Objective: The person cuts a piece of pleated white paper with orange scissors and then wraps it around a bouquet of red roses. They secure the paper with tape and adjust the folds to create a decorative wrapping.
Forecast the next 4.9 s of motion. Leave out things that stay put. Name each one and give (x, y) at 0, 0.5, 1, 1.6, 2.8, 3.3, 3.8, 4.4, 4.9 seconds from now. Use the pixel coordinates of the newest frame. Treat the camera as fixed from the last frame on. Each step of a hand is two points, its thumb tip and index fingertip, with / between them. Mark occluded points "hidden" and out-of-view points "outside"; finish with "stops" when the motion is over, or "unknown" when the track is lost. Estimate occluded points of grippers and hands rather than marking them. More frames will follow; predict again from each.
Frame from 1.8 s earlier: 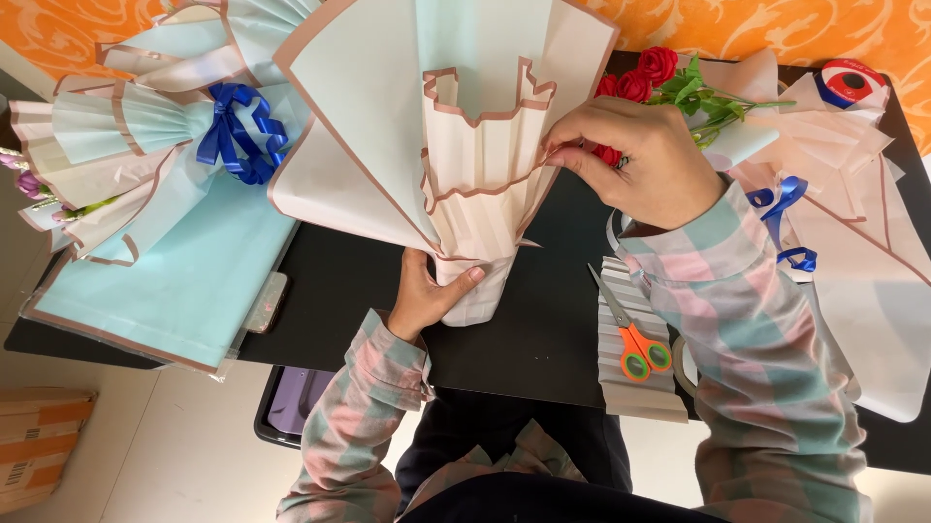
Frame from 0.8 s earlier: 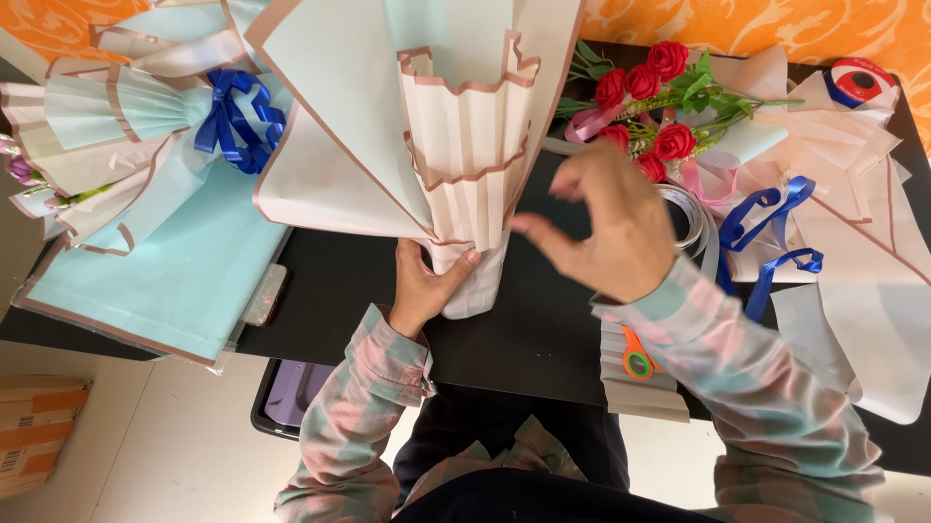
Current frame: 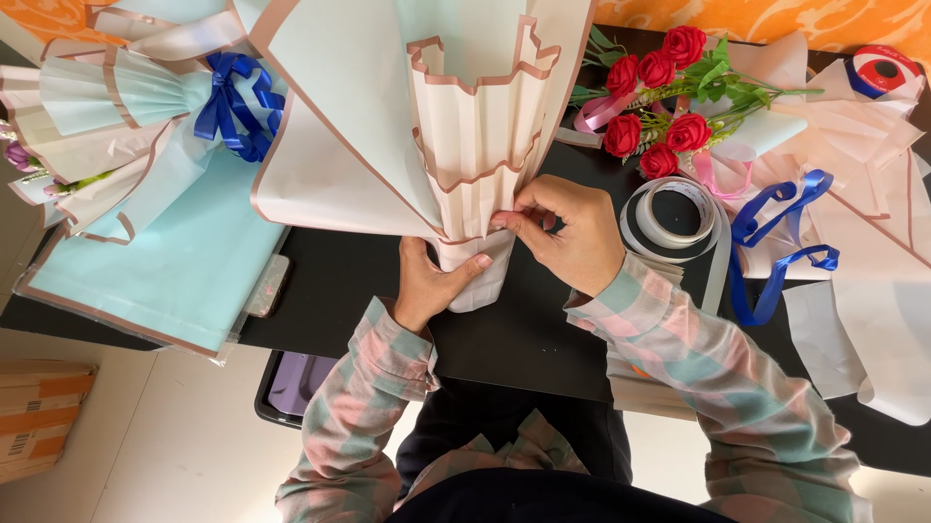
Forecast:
mint and cream paper bouquet wrapper: (465, 138) (468, 133) (448, 125) (450, 128) (470, 158) (488, 181) (504, 187) (465, 148) (467, 150)
left hand: (486, 257)/(446, 201) (481, 257)/(440, 200) (476, 248)/(433, 199) (477, 249)/(434, 201) (483, 266)/(466, 223) (487, 279)/(469, 221) (489, 288)/(467, 208) (476, 264)/(468, 231) (484, 259)/(441, 196)
right hand: (497, 213)/(516, 218) (495, 210)/(516, 219) (500, 213)/(498, 216) (502, 212)/(499, 216) (565, 130)/(558, 140) (605, 137)/(603, 179) (605, 169)/(622, 183) (583, 161)/(590, 144) (507, 226)/(507, 227)

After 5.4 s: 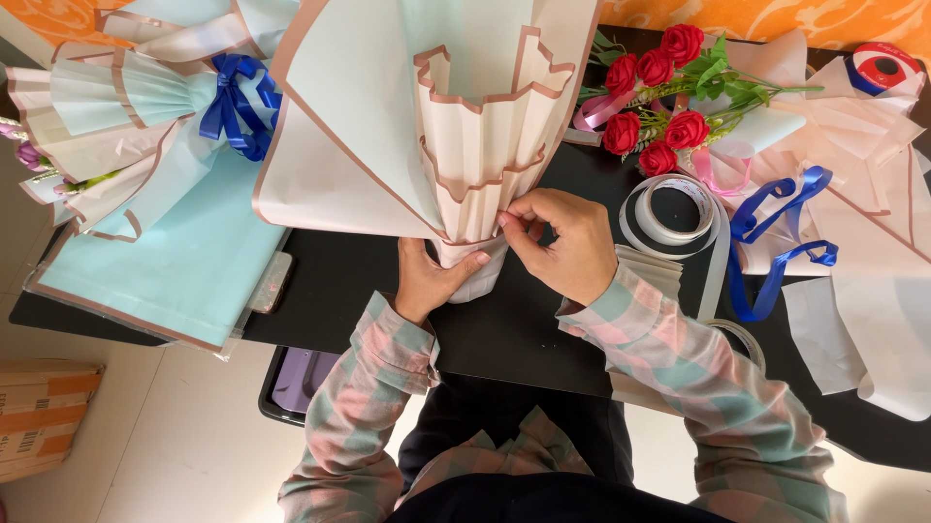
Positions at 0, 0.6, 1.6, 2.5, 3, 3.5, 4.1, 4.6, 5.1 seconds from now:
mint and cream paper bouquet wrapper: (468, 145) (463, 135) (453, 139) (478, 164) (482, 161) (449, 142) (451, 143) (451, 124) (425, 136)
left hand: (485, 254)/(440, 191) (483, 254)/(438, 194) (476, 252)/(439, 199) (483, 265)/(450, 197) (488, 262)/(456, 251) (482, 235)/(440, 200) (476, 232)/(435, 205) (468, 230)/(428, 209) (461, 240)/(426, 206)
right hand: (504, 214)/(508, 223) (499, 211)/(503, 217) (548, 157)/(533, 141) (571, 152)/(567, 166) (579, 146)/(580, 156) (462, 190)/(479, 181) (486, 172)/(457, 195) (509, 199)/(469, 216) (541, 154)/(527, 140)

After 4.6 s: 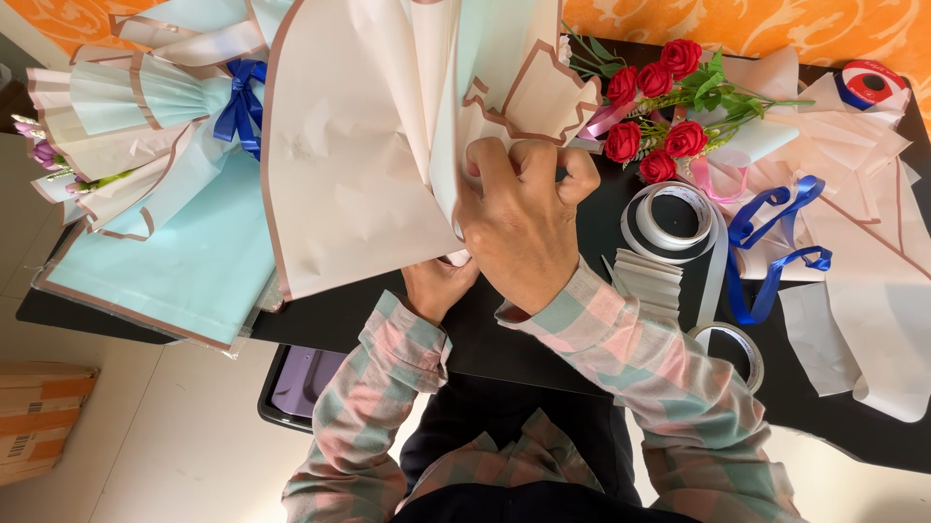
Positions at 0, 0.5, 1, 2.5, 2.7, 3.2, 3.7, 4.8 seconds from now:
mint and cream paper bouquet wrapper: (465, 128) (438, 139) (466, 150) (512, 190) (501, 184) (480, 198) (525, 188) (532, 168)
left hand: (477, 231)/(438, 211) (471, 240)/(436, 208) (471, 262)/(467, 214) (484, 288)/(474, 199) (487, 279)/(466, 199) (507, 289)/(481, 224) (392, 324)/(334, 268) (518, 185)/(467, 189)
right hand: (523, 199)/(486, 213) (556, 154)/(543, 141) (548, 161)/(538, 167) (631, 90)/(633, 129) (658, 112)/(652, 48) (516, 293)/(537, 220) (563, 272)/(593, 229) (556, 261)/(599, 212)

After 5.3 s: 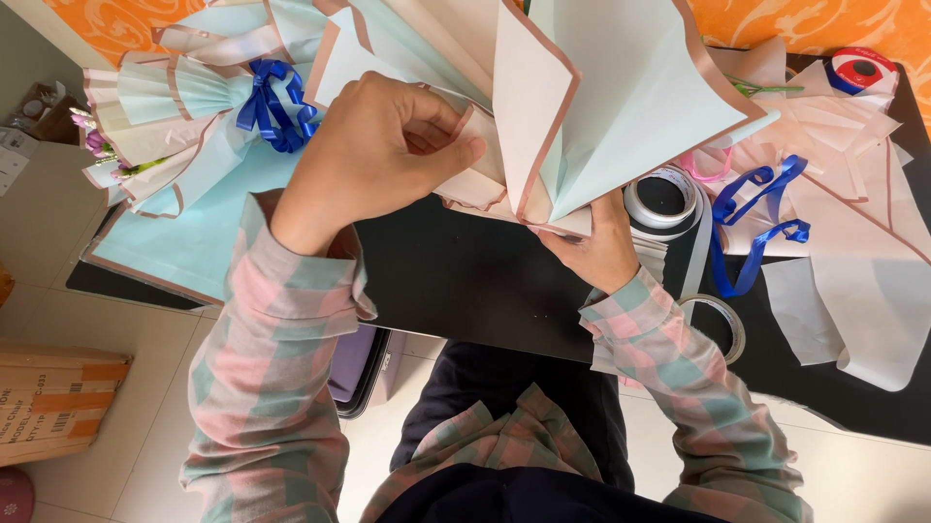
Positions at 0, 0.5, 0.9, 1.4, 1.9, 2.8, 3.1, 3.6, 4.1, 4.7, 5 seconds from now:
mint and cream paper bouquet wrapper: (502, 131) (517, 135) (507, 143) (522, 167) (527, 159) (502, 153) (498, 136) (494, 139) (514, 123) stops
left hand: (476, 143)/(468, 161) (463, 114)/(462, 68) (462, 221)/(416, 100) (491, 193)/(502, 177) (512, 203)/(505, 222) (560, 235)/(525, 216) (544, 187)/(537, 182) (529, 179)/(519, 186) (468, 175)/(434, 118) (483, 165)/(490, 155) (485, 160)/(487, 159)
right hand: (534, 223)/(572, 174) (531, 227)/(560, 186) (520, 233)/(534, 227) (514, 235)/(524, 228) (535, 259)/(551, 250) (512, 250)/(521, 211) (508, 250)/(527, 192) (506, 251)/(523, 204) (508, 246)/(527, 185) stops

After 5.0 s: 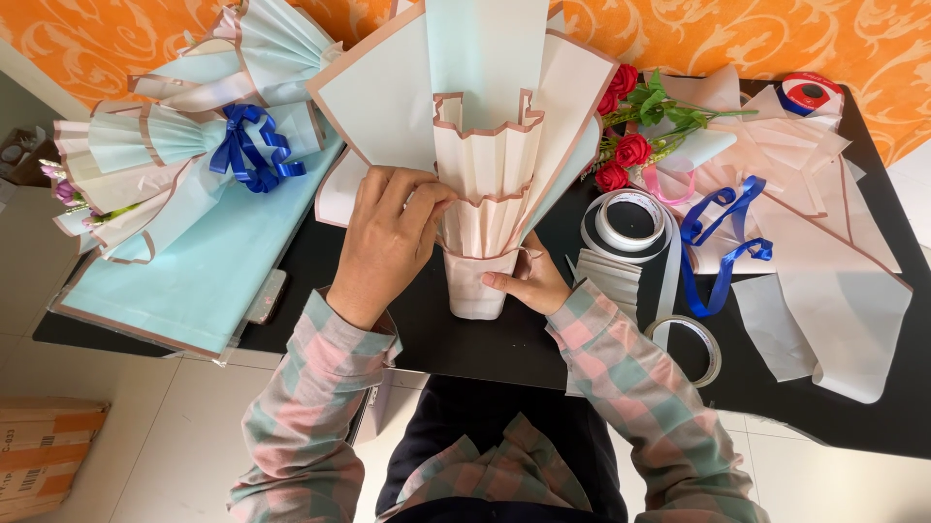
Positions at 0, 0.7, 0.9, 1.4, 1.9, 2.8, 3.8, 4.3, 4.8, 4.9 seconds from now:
mint and cream paper bouquet wrapper: (483, 163) (497, 143) (491, 149) (480, 160) (474, 160) (514, 135) (476, 128) (479, 130) (464, 114) (465, 112)
left hand: (446, 197)/(448, 196) (461, 235)/(449, 223) (466, 222)/(475, 195) (483, 218)/(483, 197) (498, 217)/(496, 197) (498, 267)/(494, 218) (481, 237)/(458, 180) (481, 239)/(457, 182) (480, 236)/(457, 176) (478, 232)/(455, 174)
right hand: (483, 280)/(496, 217) (491, 265)/(503, 211) (488, 266)/(500, 212) (482, 271)/(494, 212) (484, 270)/(501, 207) (504, 255)/(528, 195) (502, 156)/(491, 148) (492, 157)/(492, 160) (505, 150)/(493, 136) (512, 146)/(498, 127)

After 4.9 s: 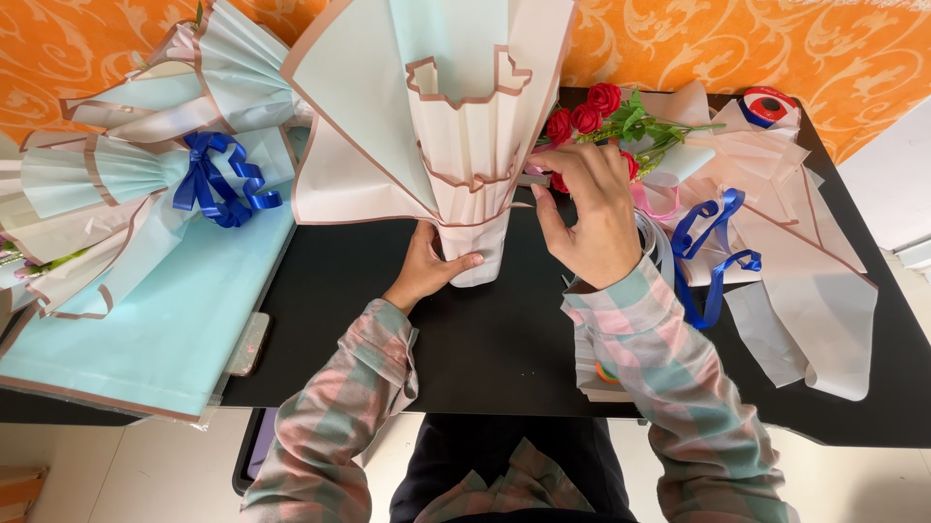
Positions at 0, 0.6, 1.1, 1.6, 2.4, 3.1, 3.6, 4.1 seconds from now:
mint and cream paper bouquet wrapper: (461, 138) (469, 137) (441, 145) (450, 157) (362, 91) (465, 147) (483, 149) (483, 139)
left hand: (481, 260)/(452, 201) (482, 263)/(455, 204) (468, 241)/(428, 189) (467, 236)/(451, 214) (435, 216)/(396, 179) (481, 265)/(446, 203) (476, 257)/(472, 220) (432, 242)/(462, 212)
right hand: (535, 180)/(523, 163) (527, 177)/(522, 161) (530, 176)/(527, 136) (526, 157)/(522, 96) (482, 275)/(492, 222) (478, 261)/(491, 218) (472, 272)/(504, 222) (478, 265)/(500, 218)

